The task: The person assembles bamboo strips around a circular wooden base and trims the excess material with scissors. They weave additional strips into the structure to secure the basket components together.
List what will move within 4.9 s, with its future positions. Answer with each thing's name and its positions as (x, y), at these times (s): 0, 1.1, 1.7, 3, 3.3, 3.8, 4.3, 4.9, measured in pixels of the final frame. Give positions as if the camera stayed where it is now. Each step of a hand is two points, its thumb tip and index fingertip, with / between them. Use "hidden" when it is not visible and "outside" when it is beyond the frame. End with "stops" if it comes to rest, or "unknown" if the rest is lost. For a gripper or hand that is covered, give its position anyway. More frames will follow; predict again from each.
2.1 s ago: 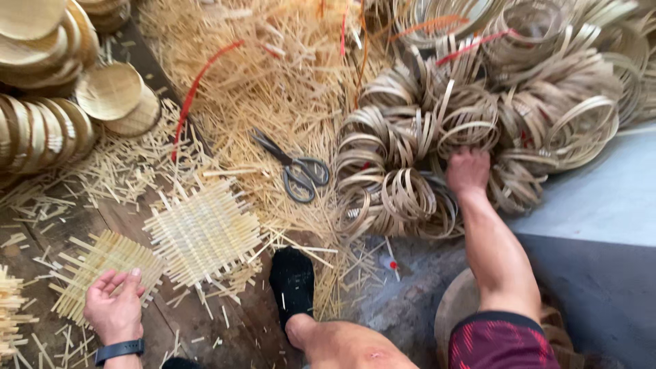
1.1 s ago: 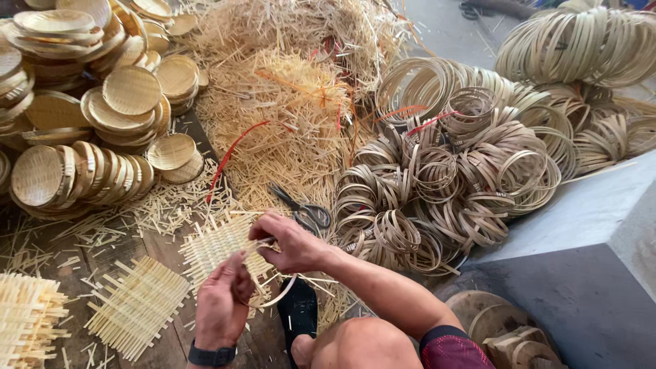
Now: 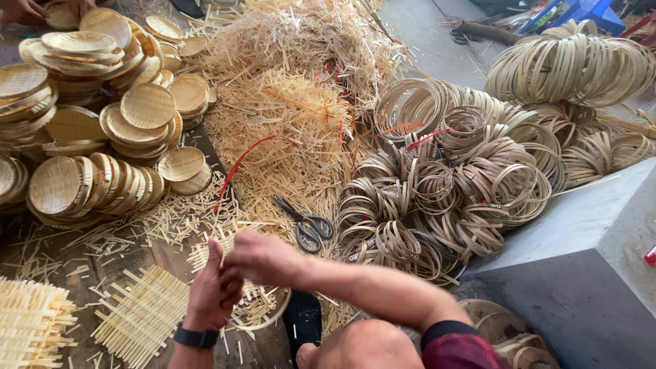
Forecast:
woven bamboo mat: (228, 246) (228, 246) (228, 246) (228, 246) (224, 263) (216, 265) (214, 263) (220, 249)
thin bamboo ring: (256, 297) (230, 267) (231, 267) (234, 276) (235, 276) (235, 276) (236, 277) (240, 271)
left hand: (206, 246)/(230, 268) (186, 239)/(201, 251) (193, 251)/(202, 266) (210, 283)/(205, 282) (209, 283)/(205, 282) (211, 285)/(206, 283) (213, 284)/(207, 283) (231, 246)/(234, 249)
right hand: (229, 277)/(228, 269) (228, 225)/(240, 239) (242, 232)/(243, 248) (255, 261)/(255, 255) (255, 261)/(256, 257) (254, 261)/(256, 256) (255, 263)/(257, 258) (243, 297)/(245, 309)

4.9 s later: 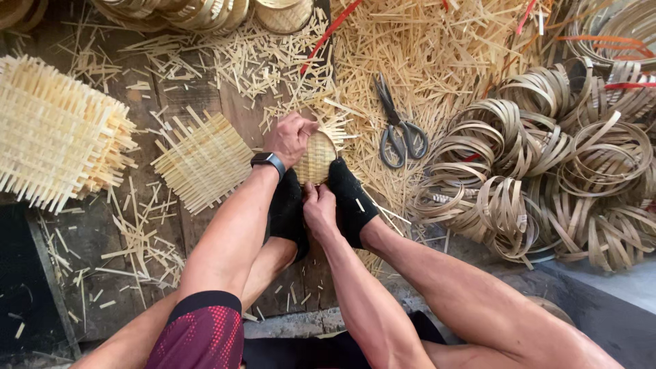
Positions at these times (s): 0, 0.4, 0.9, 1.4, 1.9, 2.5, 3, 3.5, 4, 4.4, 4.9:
dark metal scissors: (396, 126) (396, 126) (396, 126) (396, 126) (396, 126) (389, 137) (397, 164) (378, 180) (370, 168) (367, 158) (358, 161)
woven bamboo mat: (316, 156) (308, 152) (313, 159) (311, 164) (323, 174) (329, 158) (321, 162) (313, 156) (320, 158) (324, 156) (321, 163)
left hand: (313, 125)/(315, 129) (314, 123)/(304, 134) (314, 125)/(310, 127) (318, 128)/(309, 142) (313, 167)/(318, 165) (325, 181)/(316, 150) (312, 179)/(306, 152) (311, 178)/(307, 157) (310, 178)/(316, 154) (312, 179)/(315, 155) (310, 176)/(314, 162)
right hand: (307, 183)/(305, 195) (326, 139)/(330, 146) (330, 141)/(341, 135) (329, 141)/(328, 149) (456, 137)/(463, 145) (388, 167)/(405, 149) (381, 186)/(385, 186) (361, 198)/(368, 205) (380, 173)/(393, 169) (383, 163)/(391, 159) (372, 170)/(382, 156)

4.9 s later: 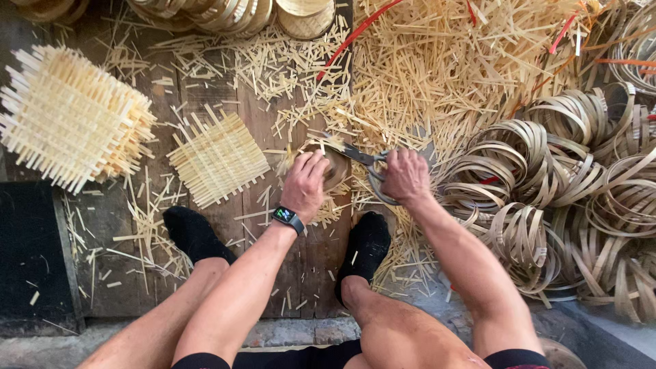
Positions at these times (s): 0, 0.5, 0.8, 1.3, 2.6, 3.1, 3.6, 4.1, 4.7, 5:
dark metal scissors: (371, 162) (375, 160) (370, 159) (383, 164) (378, 162) (382, 154) (377, 156) (419, 132) stops
woven bamboo mat: (326, 164) (323, 161) (324, 164) (324, 168) (319, 161) (316, 158) (317, 162) (324, 166) (343, 168) (341, 163)
thin bamboo ring: (324, 166) (323, 164) (324, 166) (324, 168) (318, 163) (314, 160) (316, 163) (324, 166) (343, 168) (341, 163)
round wooden mold with block handle: (326, 167) (324, 164) (325, 167) (324, 168) (319, 163) (315, 161) (318, 164) (324, 171) (346, 165) (341, 163)
left hand: (319, 173)/(324, 159) (329, 174)/(323, 155) (331, 177)/(318, 154) (330, 179)/(317, 155) (325, 178)/(320, 151) (324, 177)/(326, 153) (316, 180)/(332, 166) (309, 156)/(302, 148) (329, 145)/(327, 145) (316, 169)/(324, 159)
right hand: (384, 172)/(397, 159) (392, 167)/(401, 154) (381, 168)/(395, 156) (379, 175)/(404, 154) (392, 164)/(399, 155) (392, 165)/(405, 158) (396, 165)/(404, 162) (367, 170)/(374, 172) (367, 158)/(369, 162) (366, 162)/(370, 164)

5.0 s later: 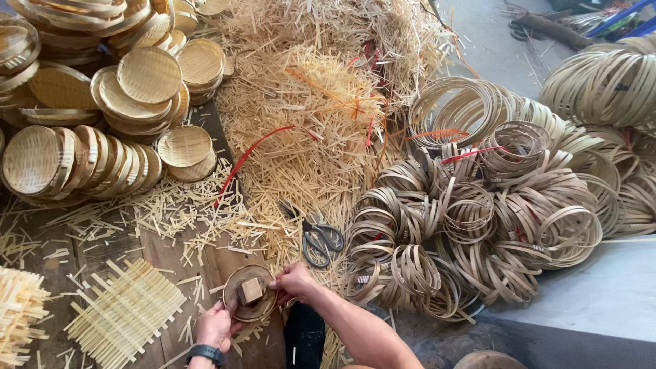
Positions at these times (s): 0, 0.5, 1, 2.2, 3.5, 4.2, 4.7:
woven bamboo mat: (250, 293) (244, 289) (255, 292) outside hidden hidden hidden
woven bamboo mat: (125, 313) (125, 313) (125, 313) (125, 313) (207, 285) (218, 289) (218, 287)
thin bamboo ring: (250, 293) (244, 289) (255, 292) outside hidden hidden hidden
left hand: (229, 309)/(235, 297) (238, 308)/(238, 305) (236, 284)/(242, 279) (225, 303)/(223, 303) (174, 306)/(167, 304) (203, 308)/(190, 301) (201, 306)/(188, 297)
right hand: (269, 281)/(274, 282) (265, 295)/(272, 298) (250, 304)/(266, 292) (259, 282)/(249, 283) (278, 259)/(260, 270) (252, 288)/(255, 283) (251, 287)/(254, 279)

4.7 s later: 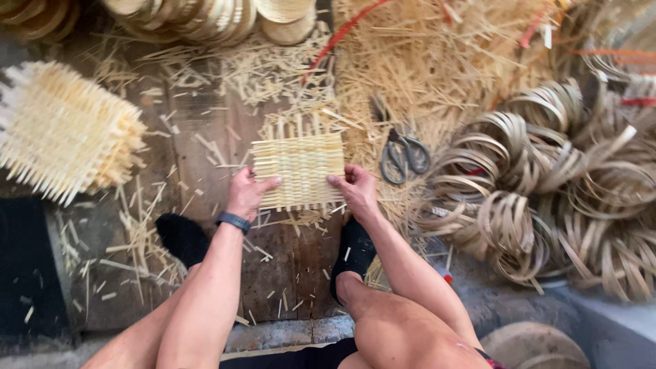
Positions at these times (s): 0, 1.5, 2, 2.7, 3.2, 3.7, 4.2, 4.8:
thin bamboo ring: hidden (509, 203) (454, 217) (380, 218) (315, 184) (302, 192) (321, 190) (352, 211)
small bamboo ring: hidden hidden hidden hidden (381, 211) (386, 221) (512, 97) (470, 105)
left hand: (279, 179)/(268, 165) (409, 207)/(407, 194) (427, 204)/(436, 211) (354, 123)/(351, 173) (268, 136)/(295, 150) (260, 150)/(281, 163) (279, 155)/(294, 171) (326, 176)/(328, 192)
right hand: (330, 178)/(334, 170) (554, 200)/(557, 199) (474, 213)/(502, 201) (381, 167)/(375, 159) (388, 196)/(401, 193) (399, 197)/(396, 195) (494, 106)/(506, 100) (393, 178)/(373, 194)

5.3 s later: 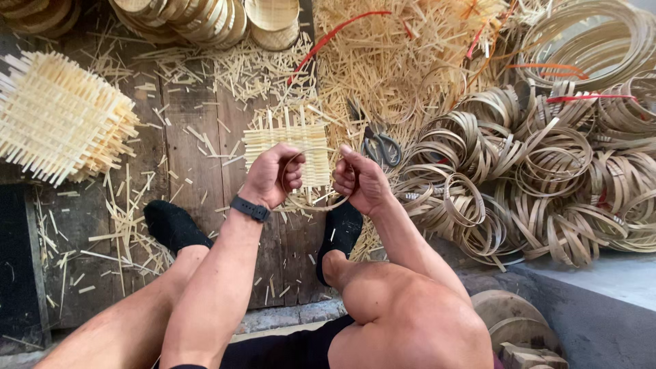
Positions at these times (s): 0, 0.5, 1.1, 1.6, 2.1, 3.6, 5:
dark metal scissors: (376, 138) (376, 138) (376, 138) (376, 138) (376, 138) (376, 138) (366, 150)
woven bamboo mat: (289, 149) (289, 149) (289, 149) (283, 156) (286, 160) (295, 158) (282, 171)
thin bamboo ring: (318, 179) (304, 162) (289, 156) (286, 164) (288, 166) (297, 162) (280, 170)
left hand: (295, 145)/(294, 158) (281, 131)/(281, 147) (264, 157)/(260, 145) (262, 161)/(257, 153) (262, 163)/(259, 158) (292, 134)/(293, 134) (280, 198)/(284, 185)
right hand: (346, 147)/(345, 170) (329, 149)/(328, 160) (315, 149)/(316, 148) (311, 158)/(314, 153) (314, 159)/(316, 156) (289, 185)/(291, 196) (374, 169)/(380, 162)

